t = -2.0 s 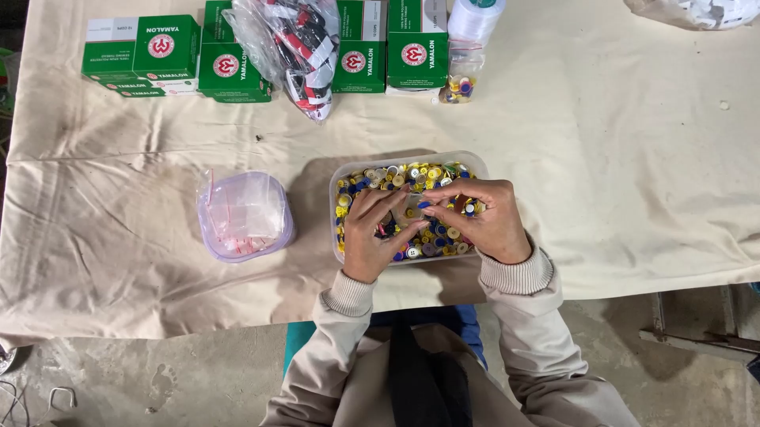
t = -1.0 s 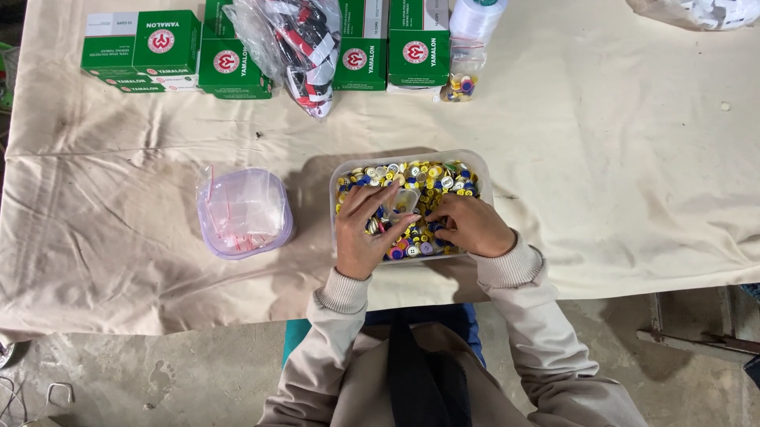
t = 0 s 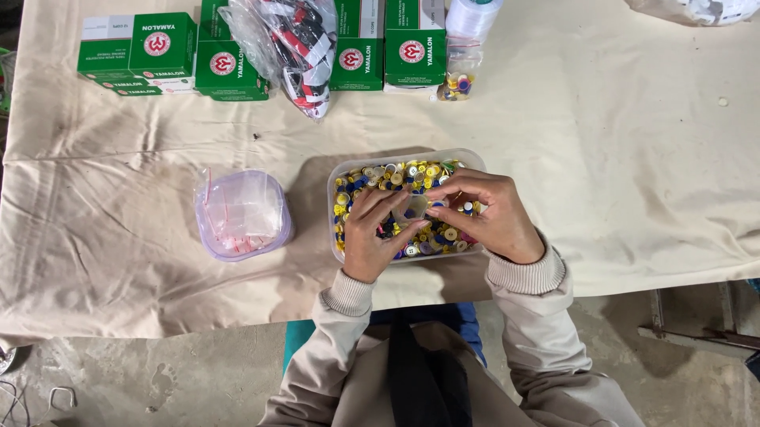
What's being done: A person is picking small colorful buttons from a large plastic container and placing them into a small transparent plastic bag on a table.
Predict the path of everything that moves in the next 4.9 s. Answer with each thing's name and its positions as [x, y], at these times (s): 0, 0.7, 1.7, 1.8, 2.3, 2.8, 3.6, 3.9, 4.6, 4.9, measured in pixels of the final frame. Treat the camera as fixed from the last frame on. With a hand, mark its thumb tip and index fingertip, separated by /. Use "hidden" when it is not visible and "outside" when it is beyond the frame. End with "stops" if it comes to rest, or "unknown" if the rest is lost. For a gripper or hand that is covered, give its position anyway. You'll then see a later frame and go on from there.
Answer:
pink button: hidden hidden hidden hidden hidden [447, 209] [419, 214] [412, 212] [406, 212] [405, 212]
right hand: [429, 213]/[426, 196] [425, 209]/[424, 189] [426, 194]/[428, 183] [440, 191]/[438, 183] [453, 237]/[456, 233] [448, 213]/[444, 207] [425, 200]/[426, 187] [435, 194]/[434, 177] [443, 208]/[446, 206] [450, 194]/[450, 186]

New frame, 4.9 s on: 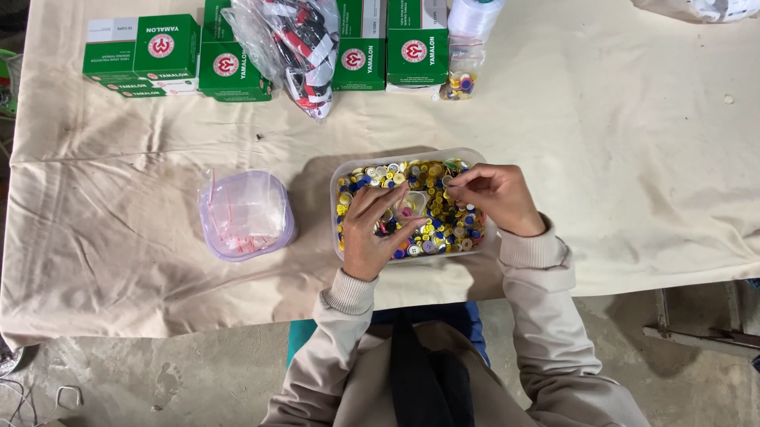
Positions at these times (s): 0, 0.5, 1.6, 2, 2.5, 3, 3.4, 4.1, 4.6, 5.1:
small clear zip bag: [410, 208] [417, 210] [404, 205] [406, 206] [409, 209] [413, 209] [415, 207] [424, 197] [420, 180] [421, 155]
blue button: [450, 185] [436, 193] [402, 211] [403, 211] [408, 213] hidden hidden hidden hidden hidden
left hand: [421, 217]/[403, 186] [430, 220]/[413, 189] [415, 215]/[397, 184] [418, 214]/[400, 184] [423, 218]/[406, 189] [428, 219]/[413, 190] [425, 219]/[410, 189] [425, 224]/[411, 170] [417, 173]/[417, 168] [416, 138]/[406, 132]
right hand: [451, 193]/[451, 186] [431, 199]/[435, 187] [443, 214]/[444, 213] [430, 224]/[430, 220] [436, 204]/[436, 190] [419, 205]/[419, 194] [428, 193]/[421, 185] [439, 190]/[439, 190] [432, 164]/[436, 163] [425, 153]/[423, 131]

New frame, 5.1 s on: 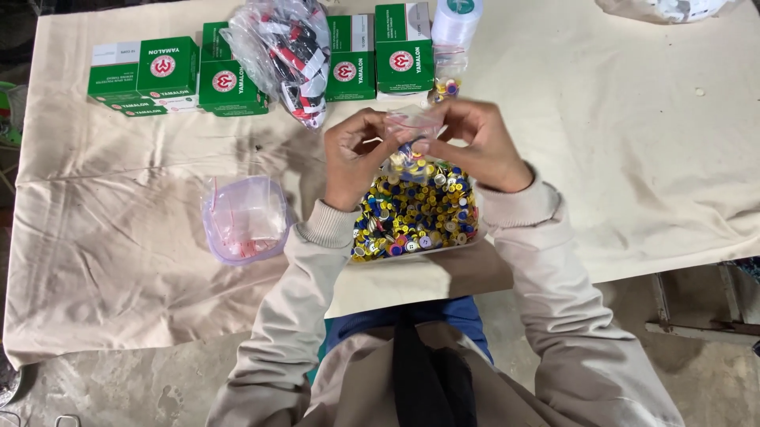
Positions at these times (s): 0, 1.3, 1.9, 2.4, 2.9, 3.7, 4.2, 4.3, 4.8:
small clear zip bag: [412, 145] [453, 92] [453, 94] [447, 90] stops
small clear zip bag: hidden hidden [210, 190] [268, 203] [400, 220] [403, 227] [401, 224] [403, 221] [410, 212]
left hand: [407, 132]/[397, 127] [237, 225]/[215, 214] [212, 197]/[205, 190] [271, 196]/[273, 191] [393, 225]/[403, 211] [408, 229]/[398, 218] [402, 220]/[394, 186] [410, 231]/[395, 180] [411, 218]/[407, 197]
right hand: [417, 144]/[413, 125] [461, 87]/[464, 85] [471, 90]/[476, 80] [483, 108]/[470, 106] [412, 223]/[412, 193] [412, 226]/[413, 225] [413, 230]/[414, 211] [414, 223]/[417, 203] [413, 216]/[418, 197]

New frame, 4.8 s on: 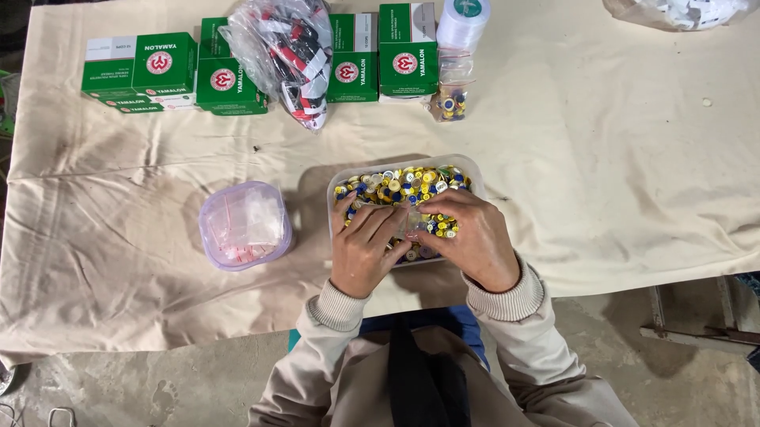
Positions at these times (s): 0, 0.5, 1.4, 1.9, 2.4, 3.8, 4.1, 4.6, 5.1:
small clear zip bag: [411, 224] [380, 212] [404, 223] [403, 222] [402, 221] [384, 217] [392, 220] [400, 221] [393, 219]
purple button: hidden hidden hidden hidden hidden hidden [435, 205] [420, 215] hidden
left hand: [412, 229]/[408, 208] [389, 222]/[371, 195] [417, 231]/[401, 205] [415, 227]/[399, 204] [408, 227]/[397, 202] [402, 223]/[377, 201] [404, 229]/[384, 202] [412, 230]/[392, 205] [410, 229]/[387, 201]
right hand: [414, 229]/[420, 209] [450, 247]/[444, 231] [423, 226]/[423, 213] [419, 225]/[420, 213] [422, 219]/[417, 205] [416, 246]/[417, 237] [431, 213]/[431, 206] [416, 220]/[412, 209] [431, 200]/[434, 161]

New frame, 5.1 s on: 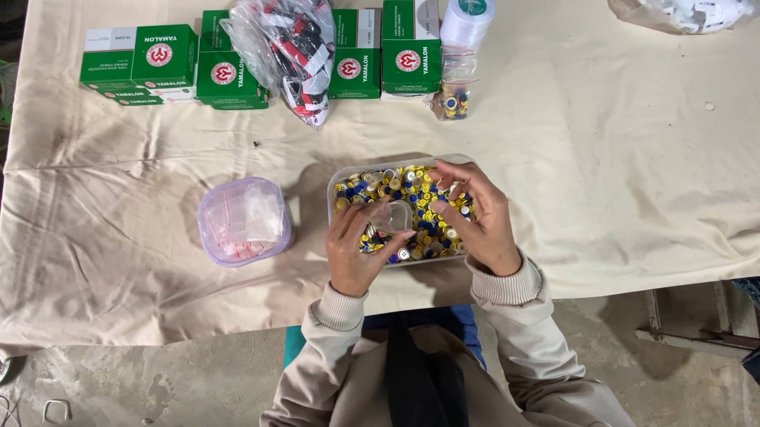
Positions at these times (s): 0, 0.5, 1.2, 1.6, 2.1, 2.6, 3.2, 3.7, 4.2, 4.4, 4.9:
cream button: hidden hidden [432, 220] [418, 228] hidden hidden hidden hidden hidden hidden hidden
yellow button: hidden hidden hidden hidden hidden hidden [445, 205] [423, 215] hidden hidden hidden
right hand: [432, 199]/[436, 160] [423, 230]/[421, 219] [434, 225]/[439, 214] [414, 224]/[428, 221] [443, 207]/[441, 195] [430, 240]/[429, 227] [440, 212]/[439, 201] [419, 219]/[420, 207] [417, 215]/[418, 189] [432, 203]/[426, 193] [422, 225]/[423, 215]

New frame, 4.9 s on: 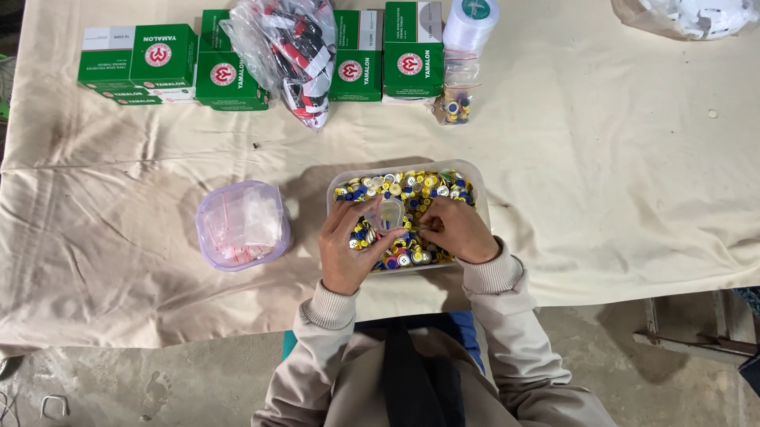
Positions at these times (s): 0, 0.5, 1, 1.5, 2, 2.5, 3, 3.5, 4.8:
small clear zip bag: [386, 215] [391, 220] [399, 224] [394, 221] [375, 216] [377, 219] [400, 223] [402, 217] [397, 191]
beige button: hidden [433, 214] [411, 219] hidden hidden hidden hidden hidden hidden
yellow button: hidden hidden hidden hidden hidden [437, 203] [416, 215] hidden hidden
left hand: [401, 226]/[378, 200] [403, 231]/[383, 204] [412, 234]/[394, 207] [407, 232]/[390, 205] [387, 224]/[365, 200] [389, 227]/[369, 203] [414, 234]/[396, 207] [417, 225]/[396, 198] [410, 204]/[391, 177]
right hand: [422, 230]/[423, 220] [427, 220]/[424, 208] [409, 219]/[413, 211] [425, 214]/[422, 197] [425, 226]/[423, 217] [436, 208]/[434, 200] [416, 220]/[415, 207] [411, 209]/[413, 200] [429, 188]/[431, 179]

